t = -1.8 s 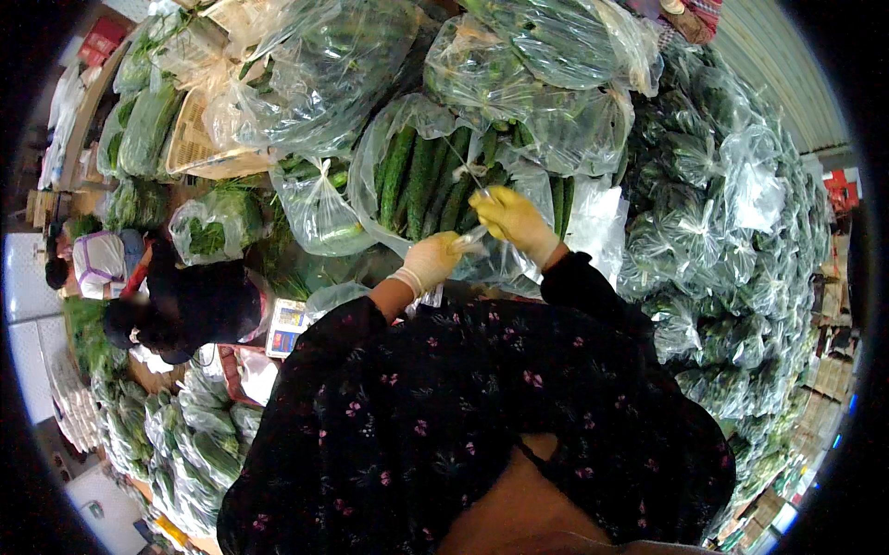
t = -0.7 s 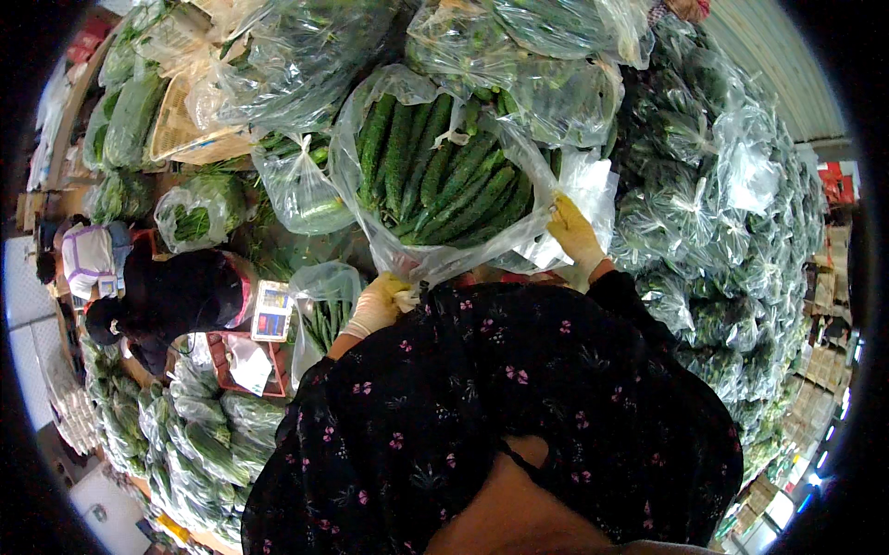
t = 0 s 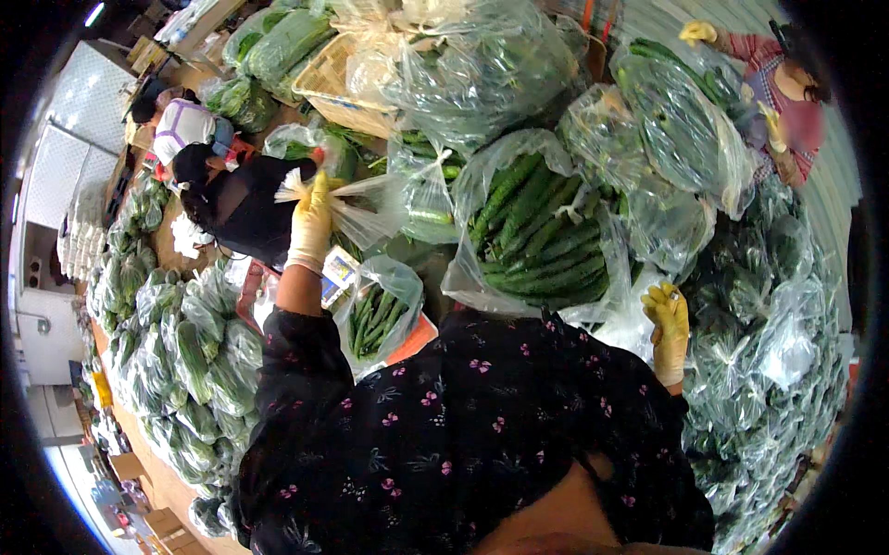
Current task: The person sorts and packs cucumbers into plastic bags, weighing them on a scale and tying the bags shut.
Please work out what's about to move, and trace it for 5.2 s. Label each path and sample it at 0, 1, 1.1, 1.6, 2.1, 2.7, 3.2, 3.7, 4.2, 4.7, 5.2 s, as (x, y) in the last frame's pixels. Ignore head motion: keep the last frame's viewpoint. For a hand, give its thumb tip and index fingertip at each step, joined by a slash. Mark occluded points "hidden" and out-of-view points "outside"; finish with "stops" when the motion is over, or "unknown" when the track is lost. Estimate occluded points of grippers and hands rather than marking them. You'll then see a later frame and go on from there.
knife with a wooden handle: (672, 296) (603, 282) (581, 244) (412, 202) (432, 171) stops
long green cucumber: hidden hidden hidden hidden hidden hidden hidden (543, 271) (538, 265) (573, 279) (543, 316)
left hand: (337, 195)/(343, 186) (461, 127)/(469, 144) (503, 196)/(510, 207) (433, 208)/(434, 218) (451, 190)/(445, 204) (529, 246)/(532, 231) (501, 311)/(513, 287) (509, 302)/(507, 310) (507, 301)/(507, 298) (522, 315)/(528, 315) (516, 297)/(526, 295)
right hand: (665, 304)/(665, 286) (618, 266)/(606, 263) (592, 220)/(576, 221) (505, 208)/(502, 202) (597, 291)/(602, 290) (622, 266)/(626, 270) (647, 266)/(654, 253) (600, 342)/(600, 335) (571, 303)/(566, 281) (638, 302)/(629, 297) (597, 257)/(600, 239)

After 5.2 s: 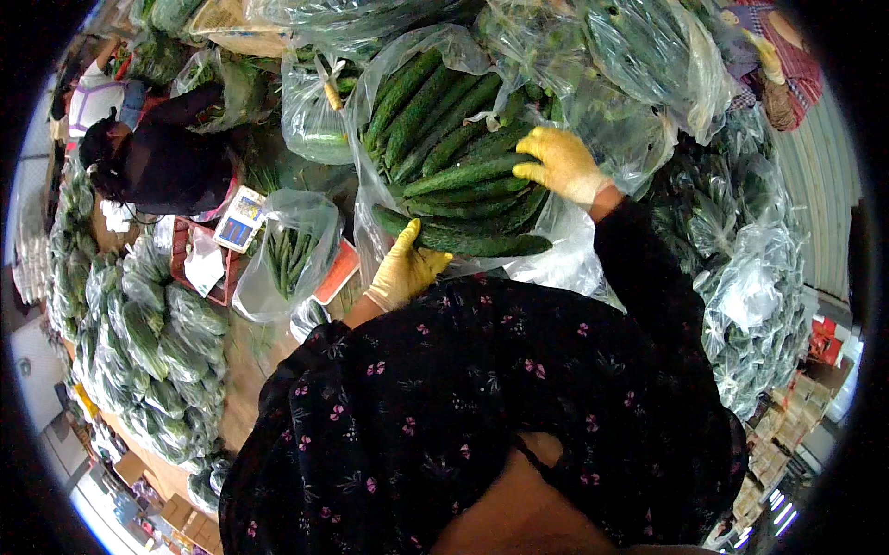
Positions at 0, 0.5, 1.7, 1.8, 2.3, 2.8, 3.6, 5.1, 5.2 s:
long green cucumber: (461, 240) (481, 229) (395, 227) (375, 240) (353, 254) (335, 221) (296, 276) hidden hidden
long green cucumber: (468, 173) (456, 190) (381, 190) (355, 208) (347, 228) (341, 205) (299, 264) hidden hidden
long green cucumber: hidden hidden hidden hidden (475, 162) (387, 169) (390, 204) (289, 264) (275, 245)
left hand: (419, 225)/(435, 220) (448, 211)/(474, 229) (407, 204)/(415, 199) (383, 218)/(387, 210) (359, 241)/(364, 225) (343, 231)/(363, 208) (289, 263)/(300, 251) (271, 311)/(263, 321) (271, 300)/(261, 305)
right hand: (521, 172)/(524, 150) (515, 171)/(502, 147) (434, 268)/(420, 215) (437, 222)/(434, 201) (474, 143)/(465, 156) (381, 251)/(385, 245) (387, 267)/(400, 263) (281, 264)/(287, 273) (273, 255)/(277, 260)

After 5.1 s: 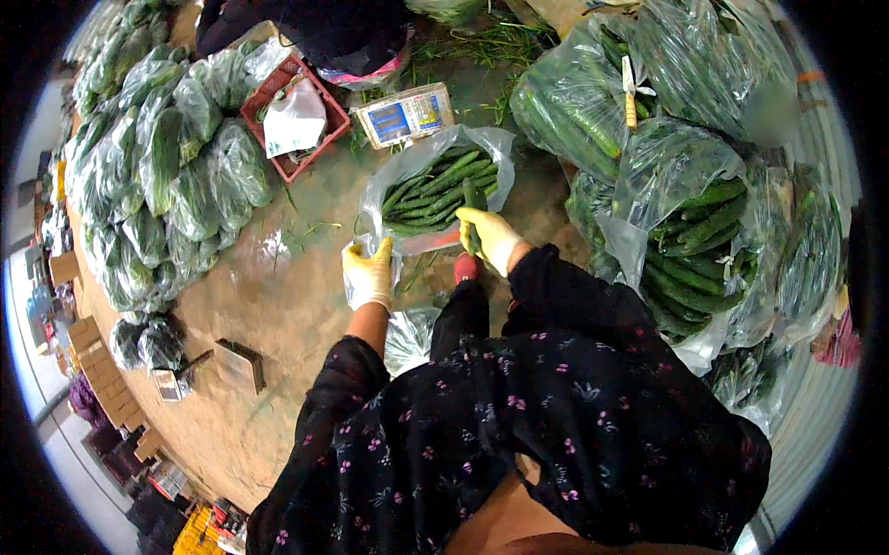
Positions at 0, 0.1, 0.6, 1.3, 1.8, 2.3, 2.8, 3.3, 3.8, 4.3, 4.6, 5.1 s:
long green cucumber: (472, 215) (453, 179) hidden hidden hidden hidden hidden hidden hidden hidden hidden hidden
long green cucumber: hidden hidden hidden (729, 250) (733, 267) (740, 259) (631, 227) (559, 208) (467, 197) (489, 202) (432, 181) hidden
small clear bag of cucumbers: (438, 190) (437, 185) (439, 180) (421, 179) (421, 179) (421, 179) (421, 179) (421, 179) (421, 179) (432, 183) (426, 182) (436, 177)
left hand: (388, 240)/(362, 243) (391, 227)/(366, 222) (368, 212)/(373, 207) (363, 217)/(353, 205) (519, 231)/(511, 208) (691, 266)/(691, 247) (636, 237)/(646, 192) (586, 272)/(593, 240) (485, 188)/(512, 176) (427, 250)/(418, 250) (386, 214)/(369, 207) (374, 209)/(373, 203)
right hand: (461, 208)/(461, 222) (446, 188)/(440, 194) (544, 268)/(538, 255) (710, 237)/(711, 242) (724, 274)/(720, 278) (692, 350)/(694, 305) (681, 329)/(694, 264) (535, 271)/(542, 248) (692, 12)/outside (519, 236)/(512, 204) (446, 210)/(445, 200) (619, 257)/(620, 238)

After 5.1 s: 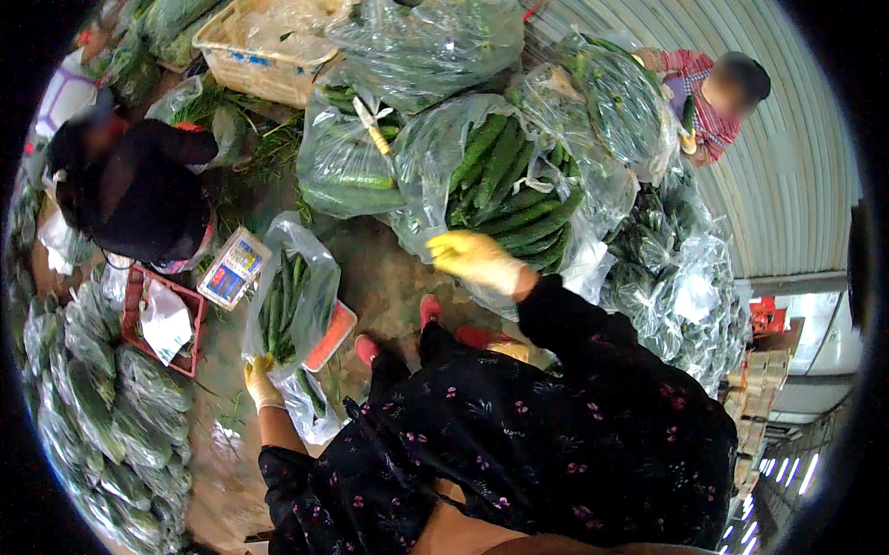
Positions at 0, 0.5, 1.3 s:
curved green cucumber: (542, 226) (542, 226) (536, 201)
left hand: (258, 356)/(256, 352) (354, 254)/(345, 238) (498, 199)/(492, 201)
right hand: (439, 262)/(432, 247) (485, 185)/(493, 190) (564, 199)/(549, 198)

